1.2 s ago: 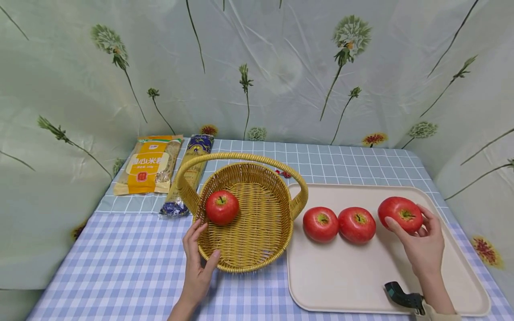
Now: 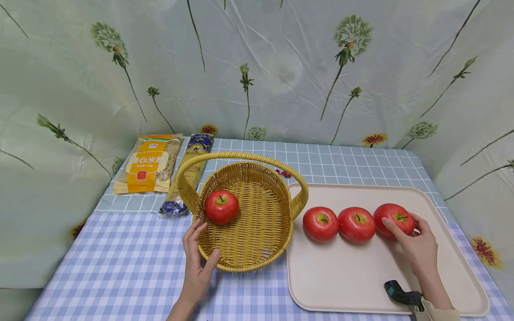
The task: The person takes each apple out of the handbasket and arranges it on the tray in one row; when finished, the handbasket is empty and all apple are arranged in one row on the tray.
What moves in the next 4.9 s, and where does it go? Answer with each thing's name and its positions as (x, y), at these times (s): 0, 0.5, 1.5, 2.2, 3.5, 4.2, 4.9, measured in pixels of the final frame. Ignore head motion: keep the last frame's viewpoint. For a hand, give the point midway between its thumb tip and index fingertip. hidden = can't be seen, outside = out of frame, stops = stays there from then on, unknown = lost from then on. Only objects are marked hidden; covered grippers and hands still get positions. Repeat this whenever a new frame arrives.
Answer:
right hand: (401, 218) (400, 220) (401, 221) (416, 214) (288, 219) (232, 203) (218, 200)

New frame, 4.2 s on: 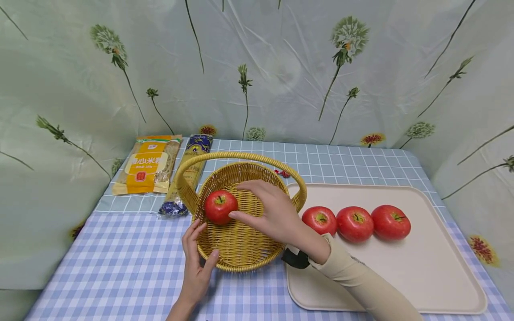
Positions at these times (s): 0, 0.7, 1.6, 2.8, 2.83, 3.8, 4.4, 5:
red apple: (221, 207) (221, 207) (220, 206) (219, 207) (219, 207) (223, 205) (222, 199) (234, 208)
right hand: (231, 202) (217, 200) (216, 206) (214, 210) (215, 211) (216, 208) (215, 202) (227, 208)

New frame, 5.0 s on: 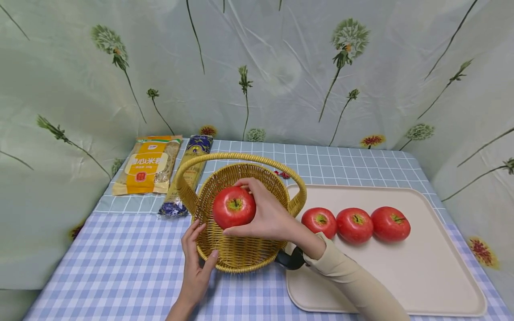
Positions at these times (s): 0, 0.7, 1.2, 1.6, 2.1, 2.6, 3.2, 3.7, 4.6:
red apple: (234, 209) (260, 224) (281, 232) (305, 232) (348, 222) (385, 211) (416, 209) (426, 210) (430, 216)
right hand: (227, 209) (252, 223) (274, 232) (298, 232) (346, 219) (385, 205) (420, 204) (433, 206) (437, 212)

